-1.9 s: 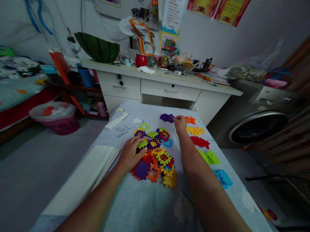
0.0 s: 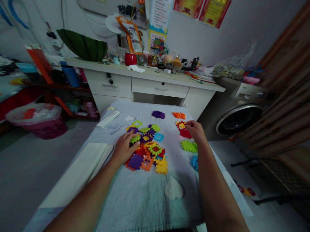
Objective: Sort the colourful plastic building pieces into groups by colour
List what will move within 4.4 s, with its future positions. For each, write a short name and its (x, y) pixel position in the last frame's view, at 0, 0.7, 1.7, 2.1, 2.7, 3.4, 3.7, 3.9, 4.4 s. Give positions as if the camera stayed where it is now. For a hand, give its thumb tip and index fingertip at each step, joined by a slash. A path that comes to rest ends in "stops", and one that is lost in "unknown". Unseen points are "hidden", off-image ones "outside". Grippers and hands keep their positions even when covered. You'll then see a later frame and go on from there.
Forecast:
red square frame piece: (181, 126) (194, 135) stops
lime green building piece: (155, 128) (155, 128) (156, 128) (173, 130) (200, 145) stops
light blue window piece: (158, 137) (158, 137) (158, 137) (158, 137) (158, 137) (159, 137) (159, 138) (159, 137) (165, 136)
left hand: (138, 142)/(138, 136) (138, 142)/(137, 137) (138, 142)/(137, 137) (138, 142)/(137, 137) (139, 142)/(138, 137) (139, 142)/(137, 137) (138, 141)/(138, 137) (139, 141)/(138, 137) (143, 146)/(142, 137)
right hand: (185, 126)/(184, 126) (198, 134)/(199, 133) (157, 131)/(158, 126) (176, 135)/(174, 129) (204, 147)/(203, 146) (162, 140)/(160, 134) (160, 143)/(160, 135) (160, 141)/(160, 137) (166, 135)/(166, 131)

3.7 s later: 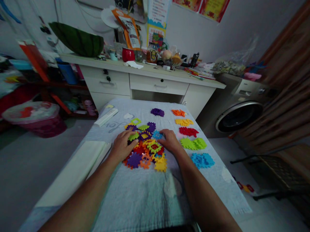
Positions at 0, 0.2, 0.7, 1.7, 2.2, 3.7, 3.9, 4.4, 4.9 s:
light blue window piece: (158, 135) (158, 134) (164, 134) (184, 144) (208, 160) stops
red window piece: hidden hidden hidden (159, 148) (155, 142) (170, 127) (185, 125) (189, 130) (192, 131)
lime green square frame piece: (155, 147) (155, 147) (155, 147) (155, 147) (155, 147) (155, 147) (155, 147) (155, 147) (151, 136)
solid yellow square piece: (161, 165) (161, 165) (161, 165) (161, 157) (158, 148) (160, 145) stops
left hand: (137, 139)/(136, 134) (137, 139)/(136, 135) (142, 144)/(140, 135) (162, 161)/(165, 151) (156, 152)/(159, 143) (137, 136)/(135, 132) (139, 136)/(137, 132) (136, 135)/(136, 131) (134, 136)/(133, 133)
right hand: (159, 140)/(159, 133) (159, 138)/(159, 135) (165, 133)/(165, 129) (184, 147)/(181, 140) (207, 163)/(202, 154) (168, 131)/(168, 125) (184, 127)/(185, 123) (189, 128)/(191, 124) (150, 141)/(152, 132)

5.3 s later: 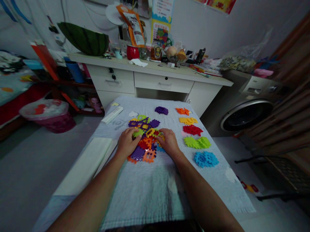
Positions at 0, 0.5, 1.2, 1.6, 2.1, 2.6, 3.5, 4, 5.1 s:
lime green square frame piece: (157, 134) (164, 132) (202, 142) (205, 141) (205, 141) (205, 141) hidden hidden hidden
yellow window piece: (162, 140) (162, 140) (162, 140) (162, 140) (163, 139) (165, 138) (193, 119) stops
right hand: (156, 137)/(158, 132) (163, 135)/(165, 128) (199, 145)/(198, 137) (180, 143)/(179, 135) (163, 144)/(164, 135) (165, 144)/(165, 135) (195, 120)/(196, 118) (192, 123)/(195, 116) (170, 127)/(169, 122)

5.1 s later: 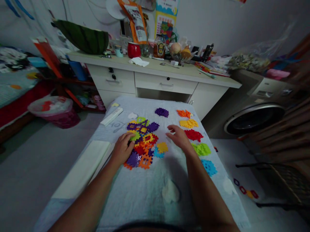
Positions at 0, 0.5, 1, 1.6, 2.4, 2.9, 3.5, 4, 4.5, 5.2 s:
solid yellow square piece: (163, 148) (163, 148) (165, 140) (165, 137) (166, 132) (186, 122) (189, 124) (189, 124) (189, 124) hidden
red building piece: (154, 139) (154, 139) (154, 139) (154, 139) (154, 139) (154, 139) (154, 139) (156, 139) (163, 139) (184, 132)
right hand: (169, 133)/(168, 127) (163, 155)/(160, 143) (167, 136)/(166, 143) (164, 141)/(165, 132) (166, 137)/(167, 130) (187, 124)/(187, 119) (164, 135)/(163, 129) (156, 142)/(155, 138) (163, 139)/(163, 134) (183, 135)/(183, 128)

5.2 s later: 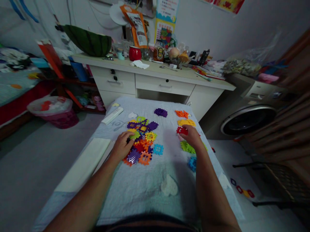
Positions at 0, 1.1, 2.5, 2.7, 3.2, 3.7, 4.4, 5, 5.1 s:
red building piece: (182, 131) (192, 134) (192, 134) (192, 134) hidden hidden hidden hidden hidden
light blue square piece: (158, 150) (158, 150) (188, 161) stops
orange window piece: (145, 158) (145, 158) (145, 158) (145, 158) (145, 157) (155, 149) (160, 144) (163, 142) (163, 142)
solid lime green square piece: (135, 135) (135, 135) (135, 135) (135, 135) (136, 135) (141, 136) (145, 135) (148, 133) (148, 133)
solid purple square piece: (133, 156) (133, 156) (133, 156) (133, 156) (133, 156) (139, 152) (144, 150) stops
left hand: (134, 139)/(135, 135) (134, 139)/(135, 135) (134, 139)/(135, 136) (135, 139)/(135, 136) (136, 140)/(137, 135) (142, 158)/(141, 135) (146, 156)/(145, 136) (146, 139)/(142, 127) (145, 137)/(141, 126)
right hand: (181, 134)/(181, 127) (168, 143)/(167, 136) (189, 164)/(184, 153) (178, 161)/(174, 150) (145, 165)/(144, 150) (155, 155)/(153, 143) (158, 149)/(159, 140) (162, 145)/(163, 138) (163, 146)/(164, 138)

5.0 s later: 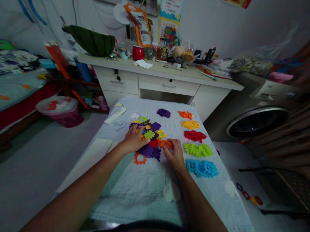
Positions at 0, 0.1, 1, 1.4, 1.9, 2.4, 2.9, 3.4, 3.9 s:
orange window piece: (166, 144) (166, 144) (169, 139) (185, 116) (187, 115) stops
yellow square frame piece: (161, 135) (161, 135) (161, 135) (161, 135) (161, 135) (161, 135) (162, 133) (181, 122) (192, 123)
left hand: (148, 140)/(144, 128) (148, 138)/(143, 127) (143, 129)/(141, 125) stops
right hand: (165, 147)/(166, 140) (165, 148)/(167, 140) (169, 143)/(169, 135) (184, 119)/(184, 115) (188, 116)/(188, 113) (176, 116)/(175, 112) (162, 139)/(162, 131) (179, 126)/(180, 119) (193, 124)/(194, 121)

